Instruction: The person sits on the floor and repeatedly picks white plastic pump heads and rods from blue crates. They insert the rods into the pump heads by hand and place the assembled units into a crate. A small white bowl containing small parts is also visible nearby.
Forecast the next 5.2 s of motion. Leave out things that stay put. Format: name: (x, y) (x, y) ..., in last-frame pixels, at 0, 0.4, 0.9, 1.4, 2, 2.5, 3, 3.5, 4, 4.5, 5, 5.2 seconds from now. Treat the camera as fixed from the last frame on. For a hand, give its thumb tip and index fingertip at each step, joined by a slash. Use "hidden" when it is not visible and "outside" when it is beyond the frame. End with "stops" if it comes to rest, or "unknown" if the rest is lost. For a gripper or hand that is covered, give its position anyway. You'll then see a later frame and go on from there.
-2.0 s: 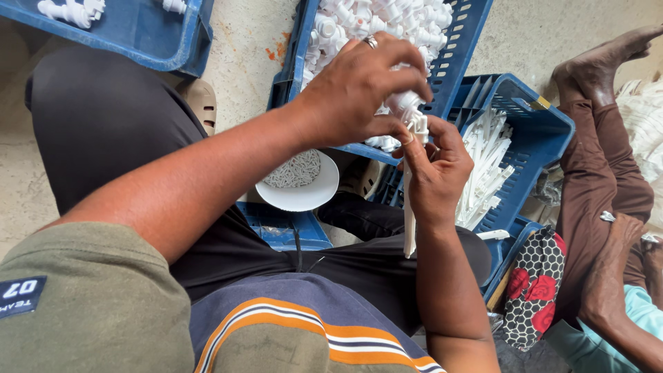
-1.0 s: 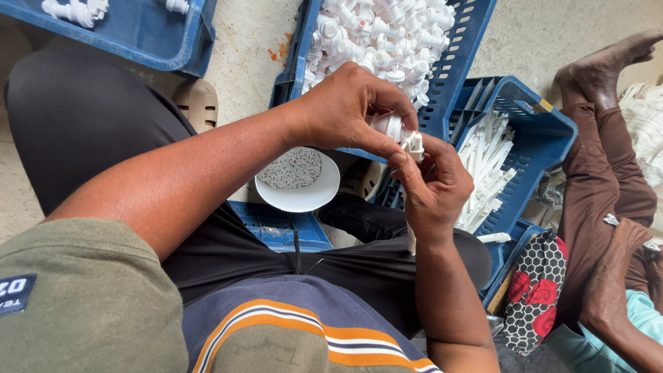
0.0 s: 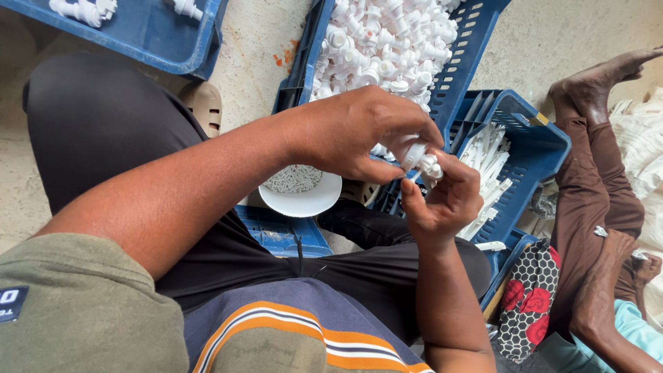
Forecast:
white plastic rod: (431, 172) (428, 176) (425, 170) (431, 180) (429, 156) hidden hidden hidden hidden hidden hidden hidden
white plastic rod: hidden hidden hidden hidden hidden hidden hidden hidden hidden (565, 157) (527, 125) (521, 132)
left hand: (396, 174)/(436, 146) (395, 181)/(433, 156) (399, 178)/(434, 154) (399, 187)/(432, 167) (401, 168)/(422, 139) unknown
right hand: (406, 183)/(440, 159) (403, 184)/(437, 166) (404, 178)/(435, 163) (410, 180)/(445, 168) (409, 161)/(441, 136) (410, 143)/(430, 122) (468, 139)/(470, 137) (505, 159)/(506, 150) (445, 190)/(457, 180) (540, 193)/(532, 178) (501, 168)/(487, 140) (479, 161)/(473, 135)

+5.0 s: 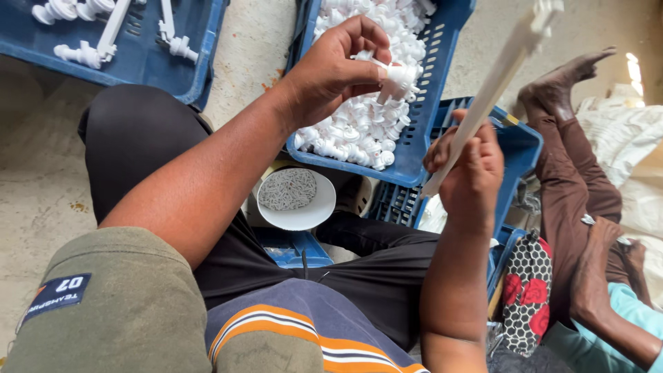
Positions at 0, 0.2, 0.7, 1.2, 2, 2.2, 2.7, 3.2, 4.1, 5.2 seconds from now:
white plastic pump head: (392, 79) (386, 70) (389, 65) (384, 55) (385, 88) (384, 93) (391, 115) (393, 123) (394, 125) (394, 132)
white plastic rod: (489, 95) (486, 104) (456, 117) (429, 125) (420, 138) (417, 143) (417, 149) (412, 179) (418, 186) (420, 165)
left hand: (387, 72)/(387, 47) (378, 55)/(387, 44) (377, 46)/(391, 50) (380, 83)/(395, 30) (387, 108)/(415, 83) (381, 110)/(412, 89) (407, 136)/(414, 113) (414, 139)/(413, 121) (413, 146)/(421, 124) (410, 154)/(414, 136)
right hand: (472, 138)/(457, 115) (452, 136)/(445, 115) (448, 133)/(445, 117) (424, 142)/(427, 123) (424, 148)/(429, 120) (418, 155)/(423, 123) (408, 149)/(415, 121) (410, 142)/(422, 129) (415, 148)/(424, 130) (412, 156)/(417, 135)

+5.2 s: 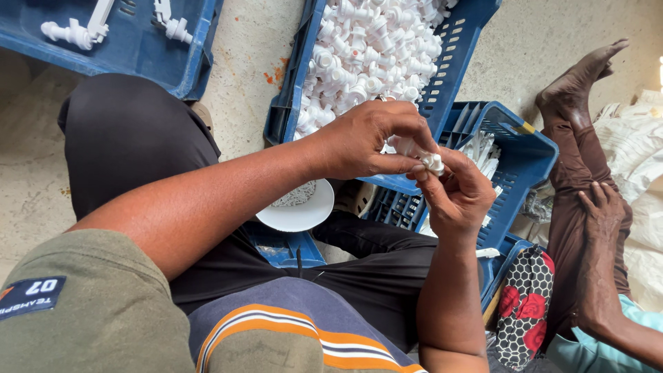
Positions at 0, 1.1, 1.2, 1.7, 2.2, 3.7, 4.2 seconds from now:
white plastic rod: (431, 181) (423, 199) (421, 199) (416, 203) (417, 212) (389, 217) (381, 208)
left hand: (422, 171)/(427, 152) (423, 169)/(426, 152) (420, 172)/(423, 155) (409, 175)/(414, 156) (415, 165)/(418, 151) (397, 134)/(389, 135) (401, 128)/(395, 123)
right hand: (423, 172)/(430, 150) (416, 168)/(428, 157) (414, 171)/(426, 158) (407, 174)/(416, 157) (411, 168)/(418, 162) (390, 156)/(386, 142) (389, 149)/(387, 139)

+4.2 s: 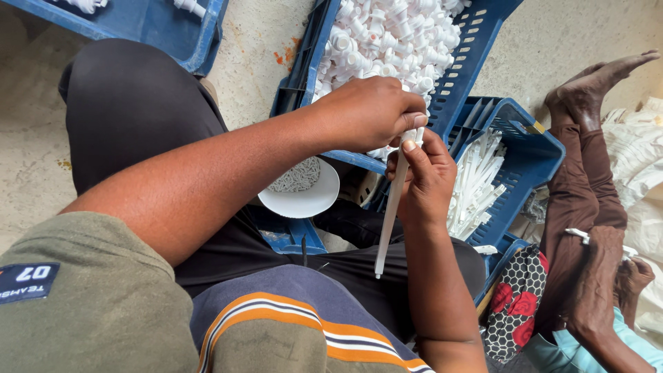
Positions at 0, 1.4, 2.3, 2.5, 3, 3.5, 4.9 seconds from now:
white plastic rod: (394, 202) (389, 206) (383, 205) (383, 208) (387, 217) (377, 213) (376, 216)
left hand: (426, 121)/(418, 116) (407, 131)/(412, 114) (398, 158)/(403, 134) (398, 162)/(399, 136) (396, 172)/(402, 148) (393, 167)/(404, 150) (389, 172)/(401, 153)
right hand: (409, 142)/(407, 131) (414, 138)/(407, 141) (412, 152)/(399, 155) (414, 155)/(400, 157) (427, 158)/(407, 161) (313, 185)/(308, 179) (457, 169)/(469, 160)

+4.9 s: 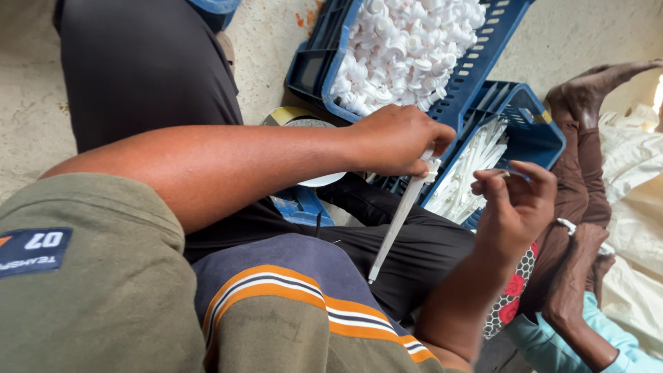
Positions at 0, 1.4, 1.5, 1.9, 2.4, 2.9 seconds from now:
white plastic rod: (402, 214) (404, 221) (404, 222) (403, 223) (414, 221) (485, 182)
small metal pin: (503, 174) (434, 174) (437, 173) (434, 172) (452, 178) (472, 185)
left hand: (421, 172)/(437, 154) (430, 176)/(437, 158) (431, 176)/(436, 156) (429, 174)/(436, 157) (437, 174)/(457, 157) (477, 185)/(507, 154)
right hand: (490, 177)/(504, 171) (434, 170)/(442, 186) (434, 170)/(440, 188) (434, 169)/(442, 189) (463, 179)/(457, 162) (467, 190)/(479, 166)

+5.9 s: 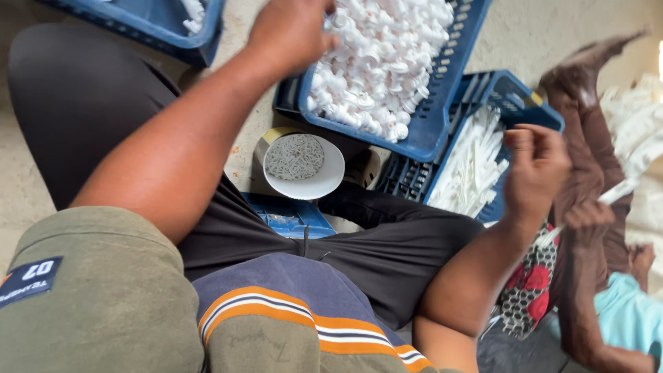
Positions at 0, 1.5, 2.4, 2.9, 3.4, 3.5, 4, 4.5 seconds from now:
white plastic pump head: hidden hidden hidden (377, 15) (391, 89) (388, 93) (392, 91) (394, 52)
white plastic rod: hidden hidden hidden (506, 99) (463, 77) (454, 78) (445, 98) (431, 115)
right hand: (520, 126)/(520, 126) (494, 192)/(518, 176) (507, 176)/(541, 152) (477, 112)/(477, 103) (426, 78)/(421, 83) (421, 82)/(416, 86) (441, 102)/(424, 97) (424, 118)/(430, 106)

